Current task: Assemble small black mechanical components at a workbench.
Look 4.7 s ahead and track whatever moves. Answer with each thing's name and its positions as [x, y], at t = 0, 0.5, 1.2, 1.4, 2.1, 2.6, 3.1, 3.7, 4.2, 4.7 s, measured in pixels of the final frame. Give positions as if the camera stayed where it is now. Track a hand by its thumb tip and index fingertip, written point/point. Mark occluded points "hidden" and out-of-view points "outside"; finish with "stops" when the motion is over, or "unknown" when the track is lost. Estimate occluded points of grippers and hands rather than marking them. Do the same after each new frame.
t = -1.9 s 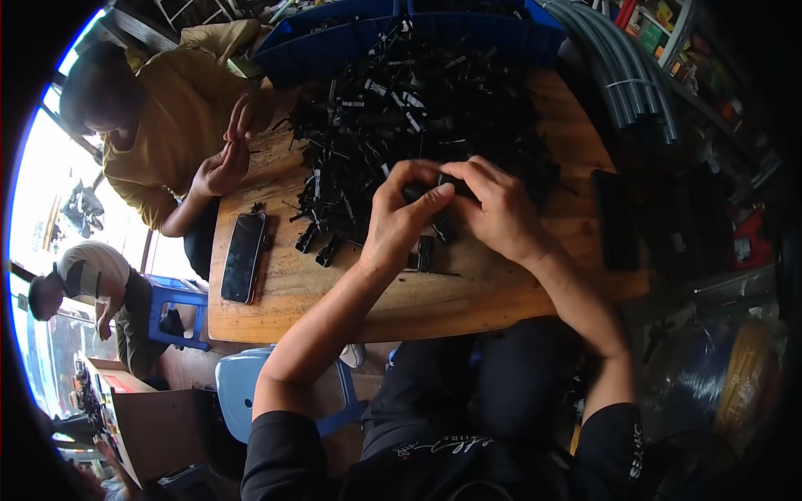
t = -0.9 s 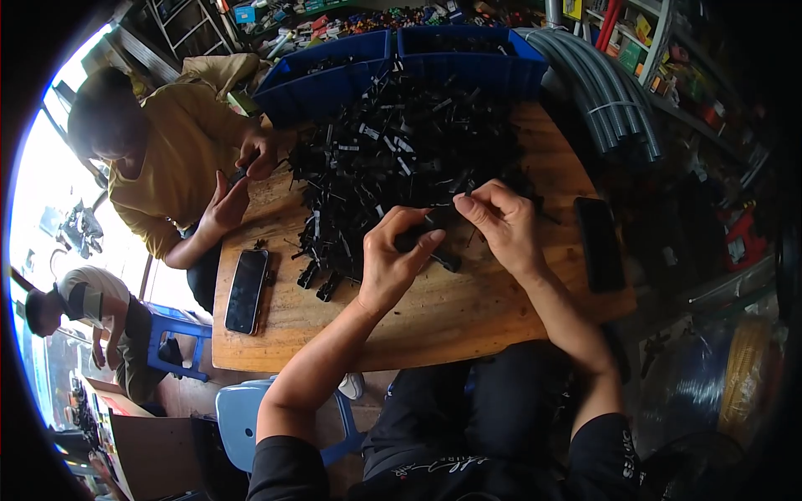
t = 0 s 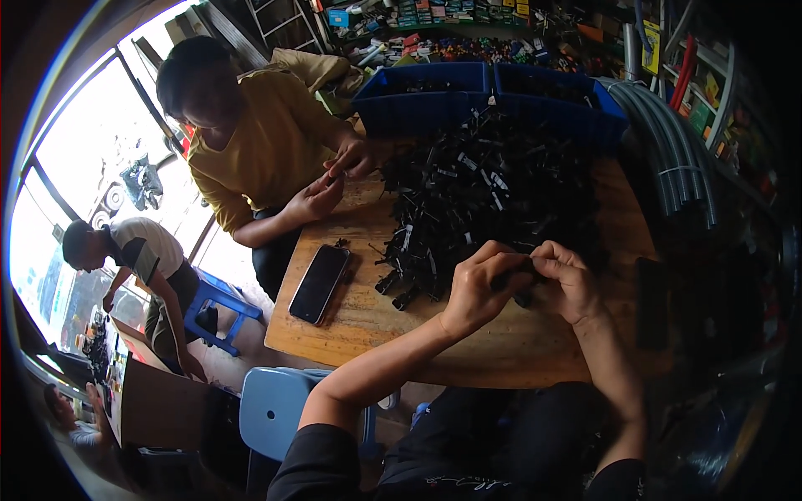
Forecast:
small black plastic component: [525, 266] [516, 262] [467, 254] [464, 249] hidden hidden hidden hidden hidden hidden
small black plastic component: hidden hidden hidden hidden [534, 267] [516, 265] [518, 268] [520, 259] [549, 273] [574, 287]
left hand: [524, 278]/[522, 260] [503, 245]/[503, 249] [476, 228]/[474, 236] [462, 216]/[465, 220] [525, 277]/[523, 270] [517, 275]/[515, 263] [507, 256]/[506, 258] [512, 262]/[509, 255] [559, 313]/[553, 247] [505, 256]/[506, 245]
right hand: [537, 258]/[534, 263] [515, 279]/[517, 244] [510, 285]/[507, 264] [510, 284]/[506, 281] [541, 245]/[546, 236] [527, 258]/[522, 258] [519, 284]/[518, 251] [516, 266]/[507, 260] [527, 273]/[506, 254] [592, 261]/[557, 265]

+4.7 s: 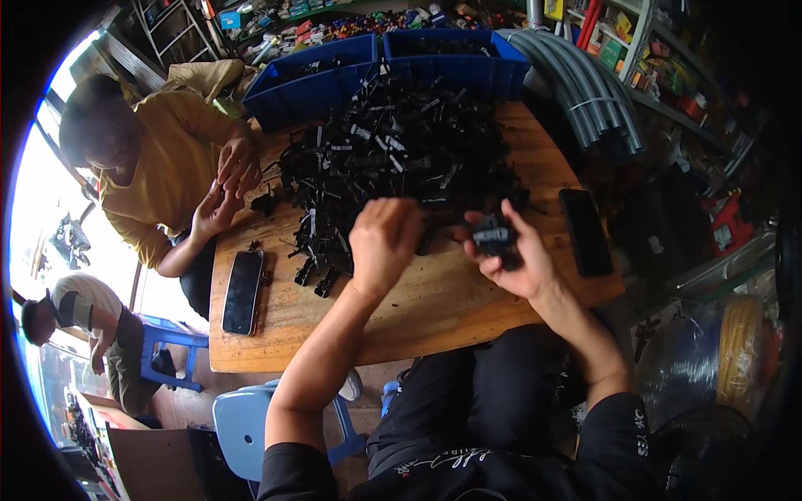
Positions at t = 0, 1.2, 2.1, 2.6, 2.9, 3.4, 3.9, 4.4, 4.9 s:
small black plastic component: hidden [440, 214] [438, 225] [435, 225] [432, 223] [426, 224] [375, 214] hidden hidden
left hand: [412, 222]/[410, 210] [429, 220]/[435, 213] [435, 234]/[428, 217] [418, 213]/[421, 216] [425, 218]/[425, 224] [428, 226]/[421, 223] [389, 214]/[381, 202] [397, 203]/[406, 201] [422, 221]/[419, 210]
right hand: [507, 206]/[469, 218] [449, 201]/[443, 190] [442, 216]/[438, 220] [439, 238]/[428, 204] [440, 234]/[429, 205] [434, 233]/[433, 219] [451, 204]/[454, 201] [442, 219]/[441, 223] [446, 199]/[439, 190]

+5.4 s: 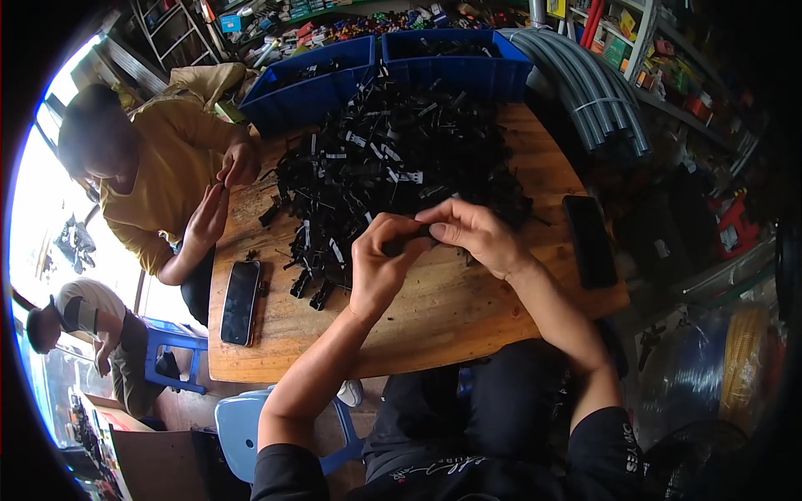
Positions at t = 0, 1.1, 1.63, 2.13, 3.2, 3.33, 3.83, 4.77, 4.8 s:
small black plastic component: hidden hidden hidden [439, 228] [423, 231] [423, 230] [425, 231] hidden hidden
left hand: [426, 242]/[419, 229] [418, 231]/[410, 231] [425, 231]/[427, 227] [426, 232]/[427, 228] [406, 220]/[408, 220] [414, 225]/[416, 226] [425, 234]/[419, 230] stops
right hand: [433, 226]/[430, 224] [434, 235]/[428, 208] [437, 229]/[428, 202] [451, 200]/[446, 183] [426, 250]/[420, 212] [427, 248]/[420, 213] [426, 240]/[425, 222] [452, 196]/[461, 205] [452, 195]/[461, 206]

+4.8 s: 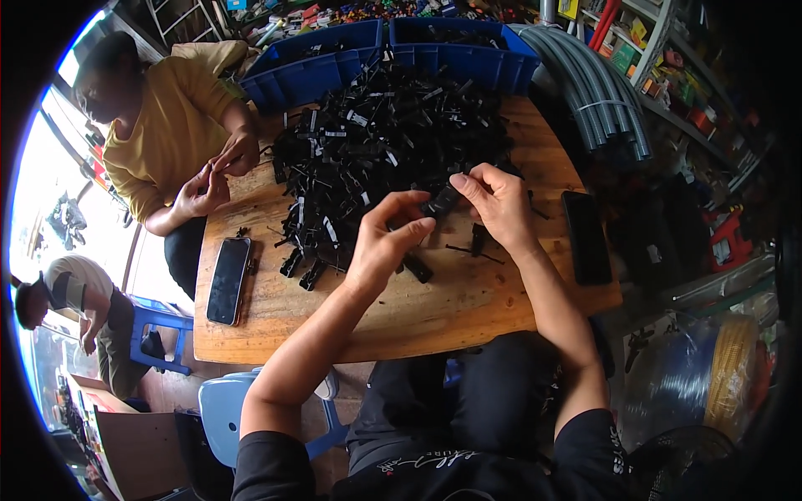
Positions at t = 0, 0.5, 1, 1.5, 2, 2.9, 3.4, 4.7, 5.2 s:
small black plastic component: [441, 202] [438, 201] [434, 203] [431, 213] [425, 210] [431, 215] [428, 214] [386, 207] hidden
left hand: [428, 219]/[424, 203] [426, 215]/[421, 197] [422, 212]/[420, 206] [429, 225]/[424, 210] [423, 221]/[420, 208] [420, 209]/[416, 210] [429, 217]/[422, 212] [414, 212]/[408, 199] [419, 221]/[410, 206]
right hand: [453, 179]/[462, 191] [454, 176]/[467, 194] [450, 186]/[451, 177] [444, 211]/[442, 203] [443, 200]/[433, 200] [426, 230]/[423, 194] [430, 219]/[431, 203] [444, 196]/[442, 181] [430, 204]/[429, 207]

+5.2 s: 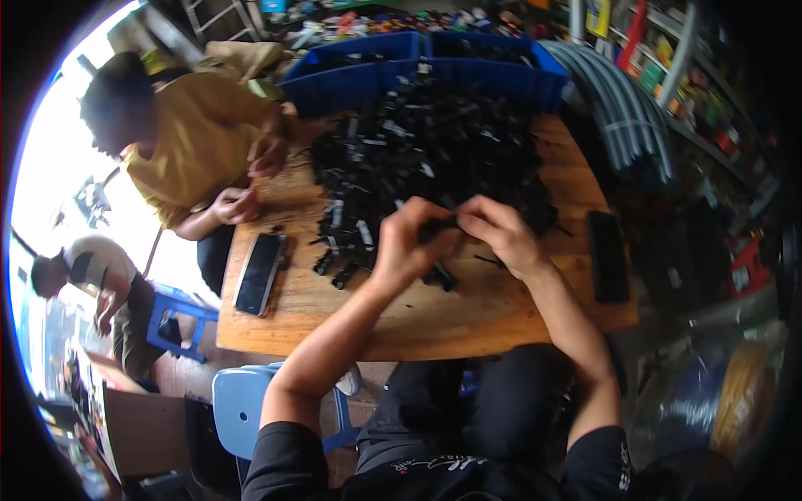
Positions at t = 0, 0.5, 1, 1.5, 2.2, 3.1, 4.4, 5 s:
small black plastic component: [449, 222] [462, 225] [468, 221] [422, 208] hidden hidden hidden hidden
small black plastic component: hidden hidden hidden hidden hidden [458, 198] [470, 237] [460, 223]
left hand: [455, 235]/[448, 220] [455, 210]/[449, 211] [471, 221]/[463, 222] [438, 197]/[424, 198] [452, 221]/[444, 203] [427, 197]/[436, 191] [469, 247]/[462, 229] [454, 227]/[450, 219]
right hand: [467, 219]/[465, 222] [471, 235]/[467, 216] [474, 227]/[469, 208] [483, 246]/[467, 234] [499, 197]/[490, 193] [481, 202]/[475, 183] [481, 229]/[474, 228] [472, 228]/[463, 221]

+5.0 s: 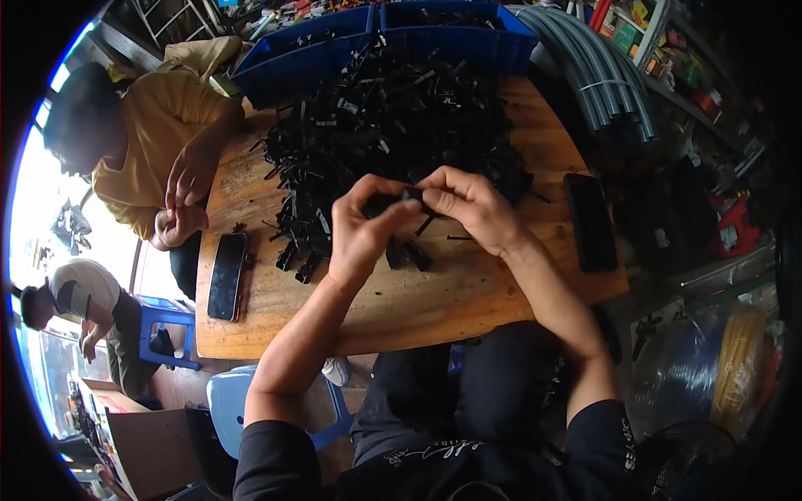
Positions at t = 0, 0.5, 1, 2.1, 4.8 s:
small black plastic component: [412, 195] [435, 206] hidden hidden hidden
left hand: [406, 200]/[401, 192] [433, 207]/[426, 200] [383, 187]/[375, 175] [513, 183]/[497, 157] [226, 219]/[204, 160]
right hand: [426, 199]/[416, 193] [436, 212]/[425, 188] [421, 205]/[419, 187] [518, 171]/[491, 169] [713, 305]/[716, 244]

